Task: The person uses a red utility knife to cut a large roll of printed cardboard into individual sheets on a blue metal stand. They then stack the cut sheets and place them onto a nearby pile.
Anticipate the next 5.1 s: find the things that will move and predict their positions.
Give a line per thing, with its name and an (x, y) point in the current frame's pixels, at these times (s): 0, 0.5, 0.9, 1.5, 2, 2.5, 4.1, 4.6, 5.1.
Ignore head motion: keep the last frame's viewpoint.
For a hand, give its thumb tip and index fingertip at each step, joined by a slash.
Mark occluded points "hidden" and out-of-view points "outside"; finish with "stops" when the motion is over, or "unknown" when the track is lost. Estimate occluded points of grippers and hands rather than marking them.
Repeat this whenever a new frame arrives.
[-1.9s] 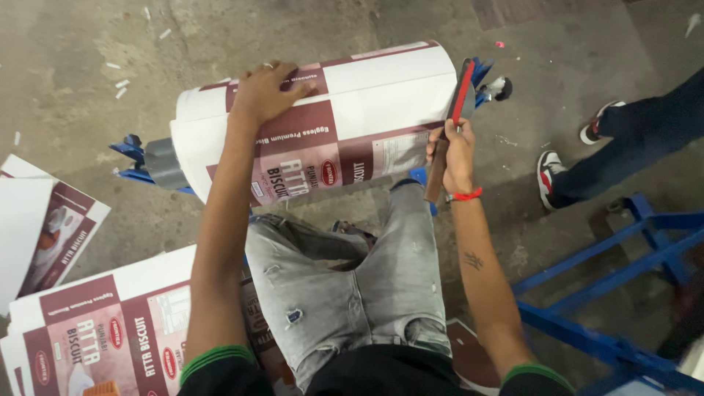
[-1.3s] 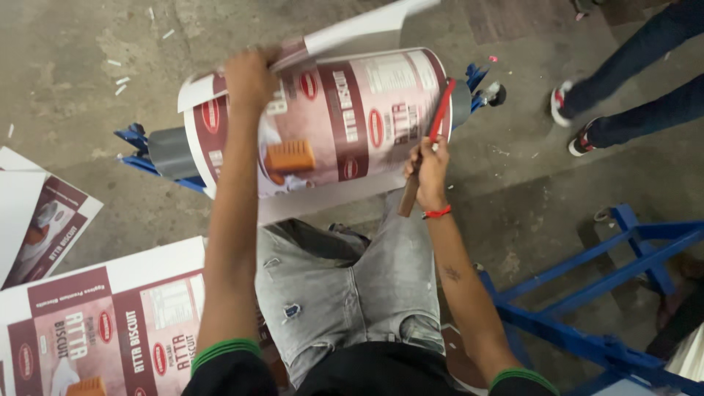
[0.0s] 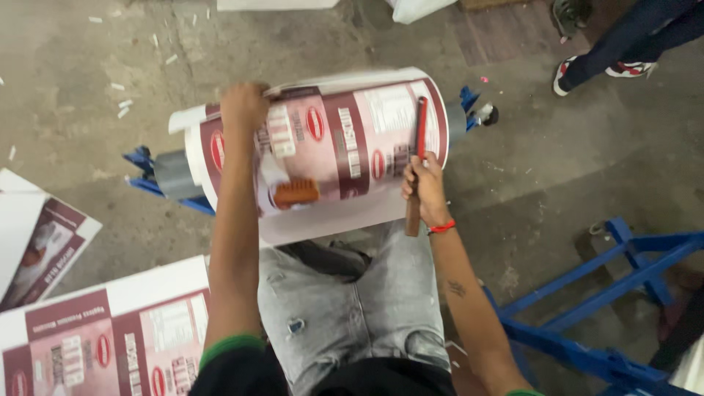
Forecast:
red knife with wooden handle: (417, 163) (390, 183) (418, 155) (366, 193) (412, 172) (432, 143) (382, 196) (434, 166) (438, 156)
large roll of printed cardboard: (321, 146) (328, 159) (325, 137) (328, 141) (326, 160) (316, 142) (335, 176) (332, 137) (339, 145)
bunch of printed biscuit-box sheets: (297, 90) (304, 115) (307, 64) (308, 91) (306, 114) (297, 86) (298, 121) (297, 94) (312, 94)
left hand: (264, 92)/(266, 86) (291, 169)/(287, 136) (267, 83)/(276, 66) (283, 131)/(278, 94) (283, 148)/(287, 120) (266, 98)/(265, 85) (279, 164)/(277, 138) (275, 111)/(266, 85) (293, 120)/(284, 92)
right hand: (412, 155)/(414, 158) (390, 156)/(388, 162) (412, 152)/(414, 154) (357, 180)/(361, 185) (418, 149)/(428, 140) (431, 143)/(431, 145) (383, 165)/(390, 153) (429, 161)/(424, 167) (432, 153)/(427, 155)

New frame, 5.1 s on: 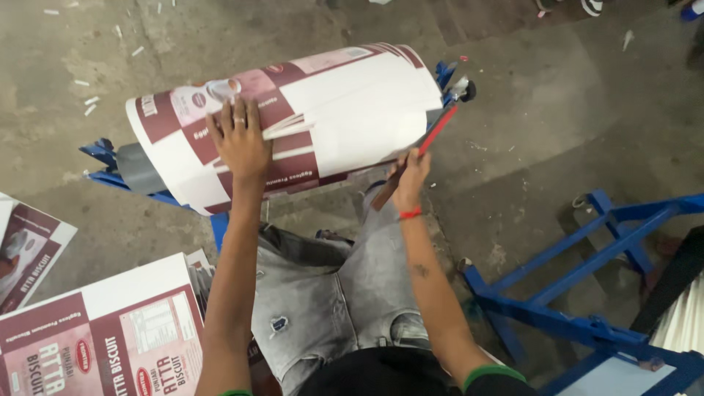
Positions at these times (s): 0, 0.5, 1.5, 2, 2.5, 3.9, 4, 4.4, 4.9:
red knife with wooden handle: (417, 157) (368, 215) (419, 136) (342, 191) (427, 141) (386, 169) (411, 154) (340, 222) (411, 162)
large roll of printed cardboard: (313, 154) (310, 182) (300, 147) (300, 154) (303, 165) (298, 150) (293, 152) (313, 189) (301, 166)
bunch of printed biscuit-box sheets: (280, 105) (283, 130) (271, 93) (268, 100) (269, 116) (259, 91) (256, 95) (262, 136) (269, 113)
left hand: (264, 132)/(251, 104) (286, 176)/(253, 134) (260, 120)/(245, 94) (249, 129)/(239, 105) (253, 133)/(248, 111) (241, 109)/(234, 95) (242, 107)/(235, 96) (265, 183)/(249, 161) (259, 111)/(248, 101)
right hand: (410, 154)/(406, 157) (355, 197)/(355, 202) (417, 136)/(416, 144) (336, 182)/(339, 189) (417, 135)/(416, 142) (379, 168)/(380, 174) (405, 151)/(406, 158) (337, 192)/(339, 197) (403, 151)/(403, 156)

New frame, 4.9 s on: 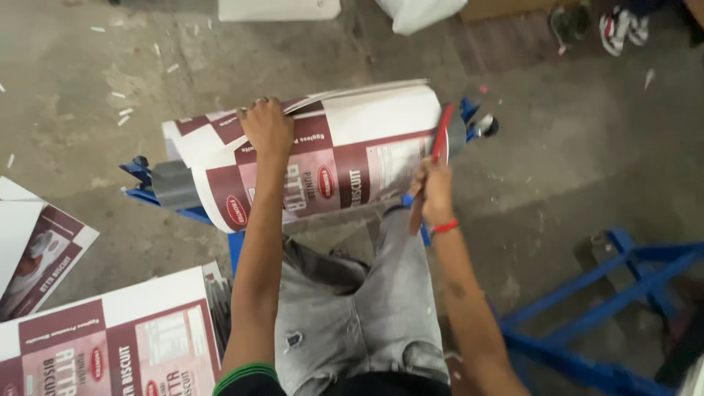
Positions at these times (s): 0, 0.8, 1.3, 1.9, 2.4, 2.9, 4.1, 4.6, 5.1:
red knife with wooden handle: (430, 166) (420, 154) (356, 226) (445, 150) (354, 193) (397, 341) (387, 329) stops
large roll of printed cardboard: (319, 163) (322, 144) (344, 178) (306, 181) (330, 179) (511, 182) stops
bunch of printed biscuit-box sheets: (292, 108) (284, 83) (277, 135) (278, 129) (287, 114) (345, 99) (296, 193) (326, 195) (318, 196)
left hand: (282, 105)/(273, 94) (260, 94)/(258, 92) (274, 178)/(270, 160) (266, 146)/(251, 122) (255, 139)/(248, 121) (324, 212)/(325, 189) (243, 287)/(206, 268) (218, 205)/(203, 193) (158, 254)/(201, 238)
right hand: (423, 155)/(422, 159) (413, 148)/(412, 153) (360, 181)/(357, 188) (428, 146)/(424, 148) (351, 180)/(354, 192) (365, 356)/(366, 340) (463, 204)/(460, 202) (435, 185)/(430, 178) (432, 174)/(428, 165)

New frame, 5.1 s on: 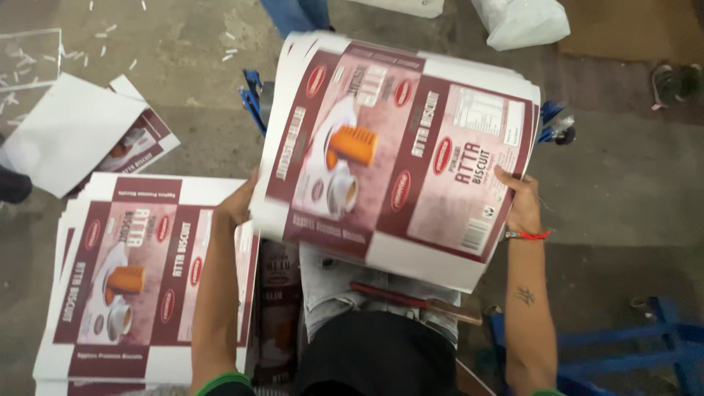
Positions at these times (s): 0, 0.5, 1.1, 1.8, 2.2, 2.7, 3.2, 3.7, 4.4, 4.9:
bunch of printed biscuit-box sheets: (396, 160) (382, 132) (379, 135) (398, 110) (407, 108) (430, 43) (396, 106) (465, 64) (467, 94) (425, 127)
left hand: (251, 163)/(282, 168) (261, 170)/(280, 171) (252, 142)/(257, 137) (256, 128)/(258, 117) (299, 134)/(297, 109) (385, 154)/(395, 154) (392, 215)/(392, 212) (401, 104)/(379, 56) (255, 110)/(245, 87) (216, 21)/(224, 33)
right hand: (504, 170)/(501, 164) (403, 213)/(399, 204) (456, 157)/(469, 154) (511, 175)/(521, 147) (496, 181)/(506, 160) (514, 102)/(518, 61) (381, 75)/(379, 25) (487, 133)/(481, 127) (640, 157)/(639, 120) (673, 67)/(668, 54)

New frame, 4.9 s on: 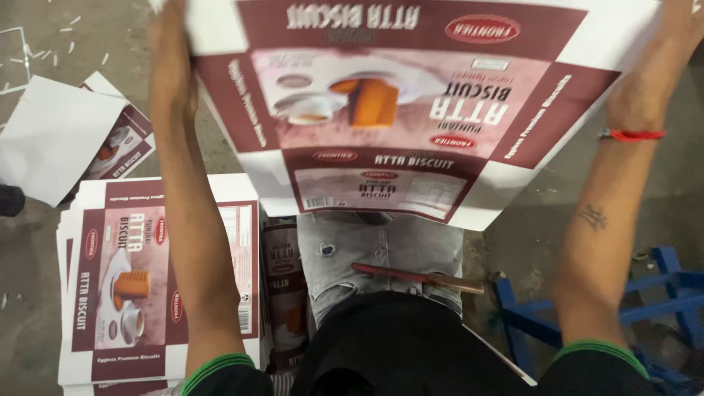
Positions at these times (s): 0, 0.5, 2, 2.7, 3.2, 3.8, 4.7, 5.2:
red knife with wooden handle: (418, 278) (418, 278) (418, 278) (404, 252) (454, 127) (477, 107) (469, 111) (480, 97)
large roll of printed cardboard: (501, 71) (501, 71) (501, 71) (372, 61) (380, 50) (378, 47) (366, 73) (367, 62)
bunch of printed biscuit-box sheets: (396, 116) (379, 116) (130, 270) (169, 163) stops
left hand: (171, 15)/(184, 26) (304, 191)/(291, 179) (183, 352)/(191, 364) (341, 26)/(331, 12) (346, 56)/(337, 29) (377, 40)/(366, 8) (349, 24)/(343, 18) (353, 77)/(346, 41)
right hand: (661, 17)/(656, 2) (489, 183)/(505, 171) (245, 226)/(248, 219) (397, 244)/(396, 242) (476, 111)/(446, 116) (494, 94)/(476, 96) (473, 85)/(464, 89) (477, 82)/(465, 91)

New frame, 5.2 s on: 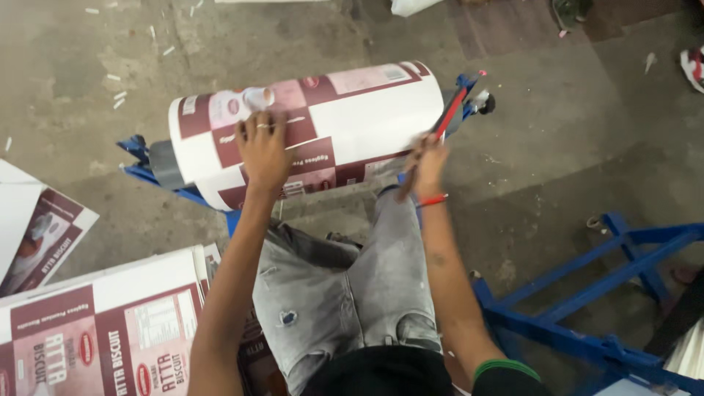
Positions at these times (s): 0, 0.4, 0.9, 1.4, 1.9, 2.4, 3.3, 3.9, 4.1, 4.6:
red knife with wooden handle: (433, 137) (409, 159) (375, 199) (440, 137) (431, 172) (398, 190) (461, 225) (421, 176) (426, 158) (424, 162)
large roll of printed cardboard: (313, 143) (318, 141) (323, 163) (324, 147) (322, 164) (334, 175) (331, 175) (317, 148) (315, 145) (316, 161)
bunch of printed biscuit-box sheets: (303, 108) (294, 73) (302, 125) (307, 100) (311, 118) (315, 124) (317, 128) (291, 98) (290, 104) (307, 112)
left hand: (301, 156)/(286, 125) (268, 95)/(269, 84) (301, 170)/(289, 139) (283, 129)/(283, 104) (295, 142)/(294, 115) (295, 160)/(299, 128) (292, 154)/(293, 123) (269, 99)/(269, 95) (276, 118)/(270, 100) (289, 139)/(286, 114)
right hand: (428, 135)/(419, 144) (407, 154)/(399, 162) (368, 176)/(365, 191) (438, 131)/(432, 139) (434, 160)/(423, 165) (395, 169)/(389, 177) (458, 226)/(455, 222) (419, 165)/(411, 169) (425, 150)/(419, 155) (422, 143)/(414, 152)

